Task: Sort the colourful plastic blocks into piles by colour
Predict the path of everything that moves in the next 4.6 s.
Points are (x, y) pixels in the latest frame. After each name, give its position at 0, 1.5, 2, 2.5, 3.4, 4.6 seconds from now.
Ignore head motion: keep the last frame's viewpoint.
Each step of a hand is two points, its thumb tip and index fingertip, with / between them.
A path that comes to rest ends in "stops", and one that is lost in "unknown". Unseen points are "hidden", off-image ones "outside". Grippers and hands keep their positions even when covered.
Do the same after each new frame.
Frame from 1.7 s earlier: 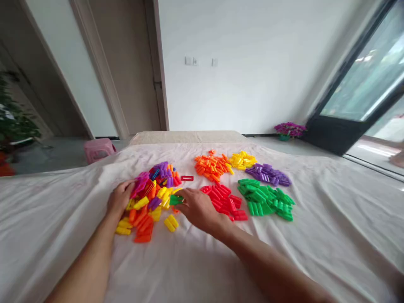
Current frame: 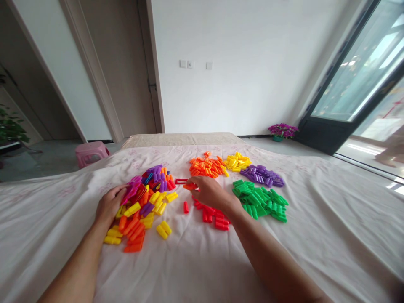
right hand: (195, 191)/(187, 186) (231, 168)/(225, 165) (220, 162)/(218, 157) unknown

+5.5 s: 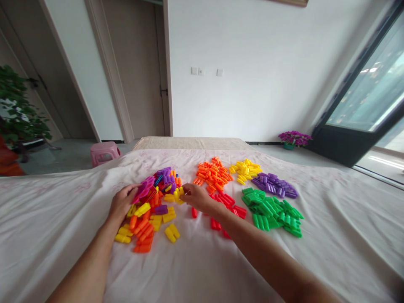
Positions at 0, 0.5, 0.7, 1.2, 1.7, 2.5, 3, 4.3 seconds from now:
yellow plastic block: (179, 193) (224, 167) (245, 164) hidden hidden hidden hidden hidden
yellow single block: (179, 201) (186, 206) (186, 206) (186, 206) (186, 206) (183, 208) (224, 172) hidden
yellow double block: (169, 198) (169, 198) (169, 198) (169, 197) (197, 178) hidden hidden hidden
yellow triple block: (169, 215) (169, 215) (169, 215) (169, 215) (169, 215) (169, 215) (169, 215) (217, 178)
right hand: (182, 199)/(182, 198) (228, 171)/(227, 171) (241, 166)/(241, 162) (173, 199)/(168, 196) (200, 181)/(198, 180) (183, 212)/(183, 206) (224, 173)/(225, 172) (218, 178)/(215, 176)

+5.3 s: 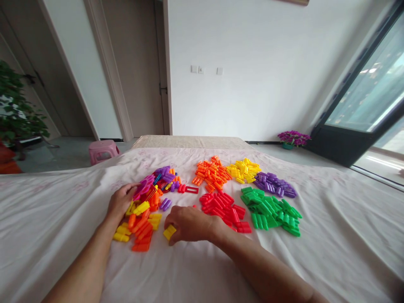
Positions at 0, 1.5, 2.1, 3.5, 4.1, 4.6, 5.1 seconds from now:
small yellow block: hidden (169, 185) (201, 173) hidden hidden hidden hidden
small yellow block: hidden hidden hidden (156, 192) (214, 168) hidden hidden
right hand: (168, 246)/(165, 229) (166, 188)/(172, 182) (200, 176)/(201, 169) (151, 198)/(153, 190) (217, 171)/(220, 172) (187, 188)/(181, 188) (164, 194)/(162, 188)

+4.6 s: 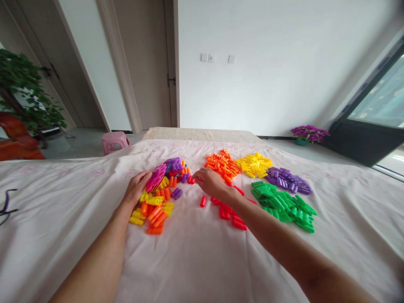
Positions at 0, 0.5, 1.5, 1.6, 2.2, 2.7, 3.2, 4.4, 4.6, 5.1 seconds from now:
orange plastic block: hidden hidden (186, 171) (186, 170) (204, 159) hidden hidden hidden hidden hidden
purple plastic block: hidden hidden hidden hidden (181, 179) (181, 179) (181, 179) (179, 178) (185, 173) (267, 163)
right hand: (197, 179)/(192, 179) (175, 184)/(173, 178) (194, 169)/(191, 164) (188, 174)/(186, 169) (205, 164)/(205, 157) (189, 164)/(185, 157) (189, 166)/(187, 162) (180, 182)/(180, 176) (185, 177)/(186, 173) (267, 162)/(268, 163)

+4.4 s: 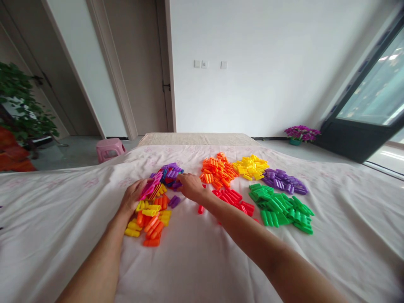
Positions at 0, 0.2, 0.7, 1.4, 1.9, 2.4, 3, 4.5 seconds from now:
purple plastic block: (177, 184) (182, 180) (263, 166) hidden hidden hidden hidden hidden
purple plastic block: hidden (173, 174) (173, 174) (173, 173) (216, 169) hidden hidden hidden
pink round gear piece: (151, 185) (151, 185) (151, 185) (151, 185) (152, 185) (159, 184) (174, 180) (185, 178)
left hand: (148, 180)/(154, 181) (148, 180)/(154, 181) (148, 180)/(153, 180) (148, 180)/(154, 180) (149, 180)/(155, 180) (156, 182)/(160, 178) (170, 169)/(172, 166) unknown
right hand: (178, 188)/(177, 183) (182, 183)/(183, 179) (263, 165)/(265, 166) (175, 180)/(174, 170) (218, 174)/(217, 166) (212, 199)/(205, 186) (183, 212)/(176, 194) (185, 204)/(180, 198)

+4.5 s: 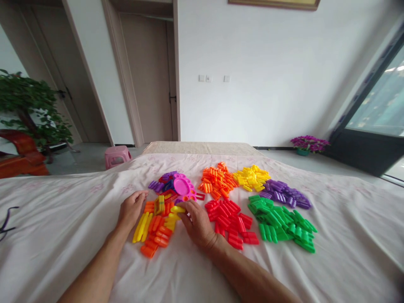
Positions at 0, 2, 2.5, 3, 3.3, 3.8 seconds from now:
yellow plastic block: (170, 222) (223, 176) hidden hidden hidden hidden
yellow double block: (177, 210) (229, 161) stops
orange plastic block: hidden (165, 234) (165, 234) (163, 238) (173, 230) hidden
long yellow block: (142, 227) (142, 227) (142, 227) (142, 227) (142, 227) (134, 233)
right hand: (180, 212)/(177, 207) (227, 180)/(225, 174) (204, 193)/(199, 192) (166, 227)/(161, 231) (176, 218)/(170, 217) (130, 262)/(128, 236)

